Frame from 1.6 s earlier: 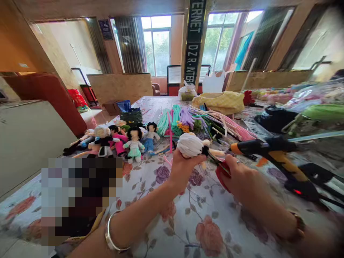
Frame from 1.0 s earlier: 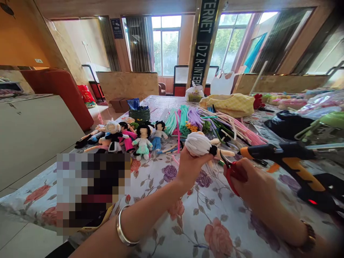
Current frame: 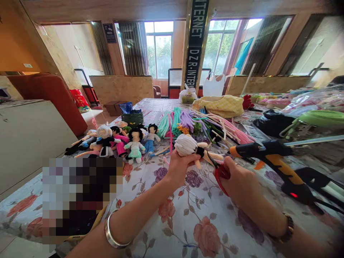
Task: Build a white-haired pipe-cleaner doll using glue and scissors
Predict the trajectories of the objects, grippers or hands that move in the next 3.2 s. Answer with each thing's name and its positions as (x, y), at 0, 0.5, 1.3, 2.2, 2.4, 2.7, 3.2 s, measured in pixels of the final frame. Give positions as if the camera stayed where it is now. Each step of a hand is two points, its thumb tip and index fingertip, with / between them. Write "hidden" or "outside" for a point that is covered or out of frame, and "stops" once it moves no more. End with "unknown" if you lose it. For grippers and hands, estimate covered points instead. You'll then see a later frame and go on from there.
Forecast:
white-haired pipe-cleaner doll: (196, 150) (200, 152) (184, 143) (202, 151) (206, 152) (208, 154) (204, 152)
red-handled scissors: (219, 172) (217, 173) (222, 159) (223, 164) (224, 165) (224, 167) hidden
left hand: (203, 154)/(198, 149) (208, 159)/(200, 151) (189, 141)/(183, 140) (211, 156)/(193, 136) (211, 156)/(188, 134) (216, 162)/(198, 138) (218, 165)/(199, 141)
right hand: (222, 169)/(223, 171) (223, 170)/(222, 170) (220, 160)/(225, 159) (211, 165)/(213, 184) (207, 169)/(214, 187) (207, 175)/(220, 190) (210, 170)/(212, 178)

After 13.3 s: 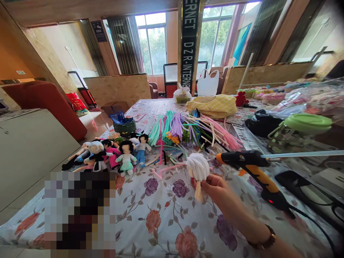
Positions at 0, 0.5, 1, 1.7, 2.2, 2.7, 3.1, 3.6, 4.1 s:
white-haired pipe-cleaner doll: (199, 174) (193, 176) (192, 174) (180, 177) (191, 168) (211, 176) (204, 174) (188, 174) (180, 170)
right hand: (198, 178)/(190, 177) (193, 180)/(185, 178) (194, 179)/(185, 176) (184, 185)/(178, 179) outside outside outside (130, 236)/(131, 230) (195, 208)/(190, 213)

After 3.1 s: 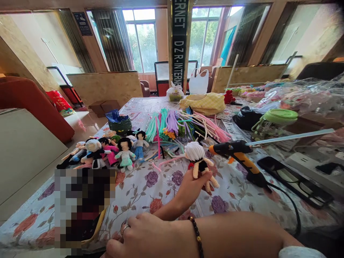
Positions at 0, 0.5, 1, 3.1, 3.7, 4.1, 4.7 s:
white-haired pipe-cleaner doll: (199, 162) (186, 163) (179, 161) (166, 152) (162, 154) (158, 153) (165, 156)
left hand: (214, 171)/(213, 173) (197, 173)/(199, 174) (186, 168)/(189, 165) (170, 160)/(169, 162) (164, 157)/(162, 165) (159, 155)/(162, 163) (171, 160)/(174, 166)
right hand: outside/(121, 250) (137, 222)/(137, 217) (194, 187)/(191, 192) (196, 122)/(195, 122) (198, 127)/(197, 127) (188, 125)/(188, 125) (160, 154)/(156, 147)

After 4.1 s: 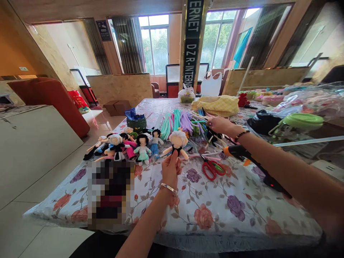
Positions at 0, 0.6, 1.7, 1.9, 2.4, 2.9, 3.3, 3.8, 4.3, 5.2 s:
white-haired pipe-cleaner doll: (177, 148) (184, 151) (184, 156) (181, 158) (178, 156) (177, 153) (162, 148) (164, 148) (178, 149) (202, 151)
short white pipe cleaner: hidden hidden hidden hidden hidden hidden hidden hidden (198, 130) (222, 148)
left hand: (179, 149)/(180, 158) (190, 155)/(191, 161) (193, 157)/(189, 166) (190, 156)/(187, 165) (186, 155)/(184, 165) (184, 152)/(182, 162) (168, 145)/(170, 154) (176, 150)/(172, 150) (186, 155)/(186, 153) (202, 156)/(203, 157)
right hand: (203, 124)/(203, 125) (180, 148)/(175, 142) (179, 151)/(178, 151) (177, 149)/(177, 150) (176, 149)/(175, 152) (172, 146)/(172, 146) (172, 132)/(169, 131) (188, 156)/(189, 156) (197, 122)/(198, 123) (212, 155)/(218, 157)

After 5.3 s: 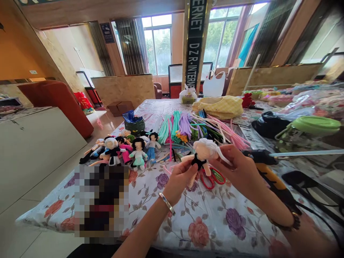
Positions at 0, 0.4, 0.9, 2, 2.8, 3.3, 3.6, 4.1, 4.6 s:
white-haired pipe-cleaner doll: (201, 159) (208, 156) (203, 154) (195, 149) (202, 157) (204, 157) (205, 158) (201, 157) (199, 157)
short white pipe cleaner: (223, 156) (227, 150) (216, 150) (215, 161) (209, 160) (207, 157) (207, 158) (206, 157) (204, 157)
left hand: (202, 165)/(203, 163) (213, 160)/(213, 162) (204, 154)/(206, 157) (198, 154)/(202, 154) (206, 163)/(205, 157) (207, 164)/(205, 158) (209, 164)/(207, 159) (201, 156)/(201, 158) (199, 155)/(198, 158)
right hand: (210, 161)/(216, 157) (214, 152)/(215, 144) (216, 155)/(210, 151) (204, 167)/(198, 158) (212, 160)/(210, 161) (210, 158)/(211, 160) (209, 159)/(213, 160) (210, 157)/(210, 158) (208, 157)/(208, 158)

